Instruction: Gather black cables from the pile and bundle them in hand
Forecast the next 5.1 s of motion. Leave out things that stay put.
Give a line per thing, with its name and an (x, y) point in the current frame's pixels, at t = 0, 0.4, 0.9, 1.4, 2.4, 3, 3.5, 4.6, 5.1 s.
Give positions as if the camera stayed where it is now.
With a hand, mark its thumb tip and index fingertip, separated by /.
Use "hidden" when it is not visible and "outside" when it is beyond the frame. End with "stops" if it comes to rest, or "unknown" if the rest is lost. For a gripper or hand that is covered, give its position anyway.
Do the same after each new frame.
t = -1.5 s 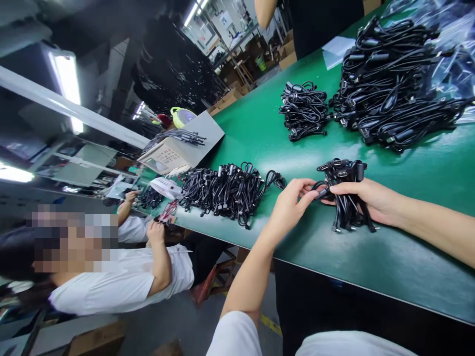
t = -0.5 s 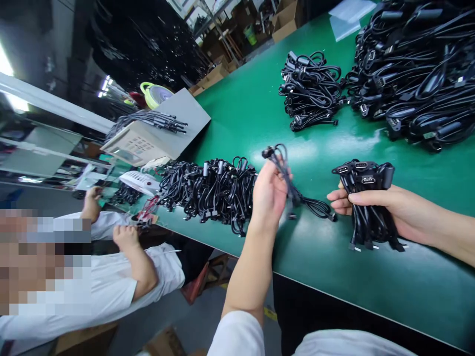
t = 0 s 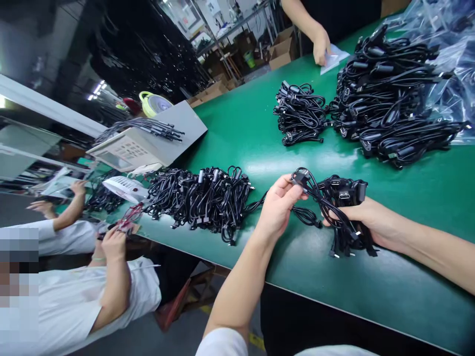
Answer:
bundle of black cables: (350, 213) (348, 212) (349, 215) (346, 210) (359, 190) (304, 150) hidden (302, 146) (302, 146)
coiled black cable: (319, 198) (320, 200) (317, 207) (324, 204) hidden hidden hidden hidden hidden
coiled black cable: (306, 216) (306, 216) (306, 216) (306, 216) (306, 216) (306, 216) (306, 216) (334, 217) (334, 216)
left hand: (302, 185)/(300, 181) (303, 186)/(302, 179) (307, 189)/(308, 182) (313, 190)/(308, 180) (334, 218)/(334, 207) (311, 203)/(303, 206) (256, 173)/(265, 170) (334, 212)/(320, 202) (330, 203)/(315, 199)
right hand: (325, 217)/(324, 211) (325, 218)/(324, 210) (323, 215)/(320, 205) (326, 213)/(328, 197) (342, 181)/(346, 185) (308, 157)/(304, 144) unknown

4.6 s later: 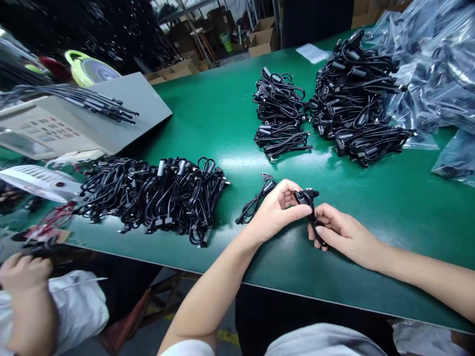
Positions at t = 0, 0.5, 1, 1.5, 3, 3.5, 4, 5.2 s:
coiled black cable: (311, 212) (311, 210) (318, 211) (318, 207) (345, 187) (340, 213) (333, 223) (333, 222)
coiled black cable: (255, 201) (255, 201) (255, 201) (255, 201) (255, 201) (297, 203) (303, 207) (318, 216)
left hand: (314, 207)/(299, 197) (309, 199)/(295, 195) (309, 200)/(310, 197) (311, 201)/(309, 181) (292, 196)/(294, 191) (294, 195)/(291, 181) (300, 199)/(295, 191) (309, 206)/(309, 191)
right hand: (313, 226)/(313, 228) (314, 223)/(315, 222) (313, 220)/(309, 221) (313, 223)/(316, 223) (331, 190)/(338, 188) (318, 208)/(307, 206) (308, 226)/(313, 226) (311, 229)/(314, 221)

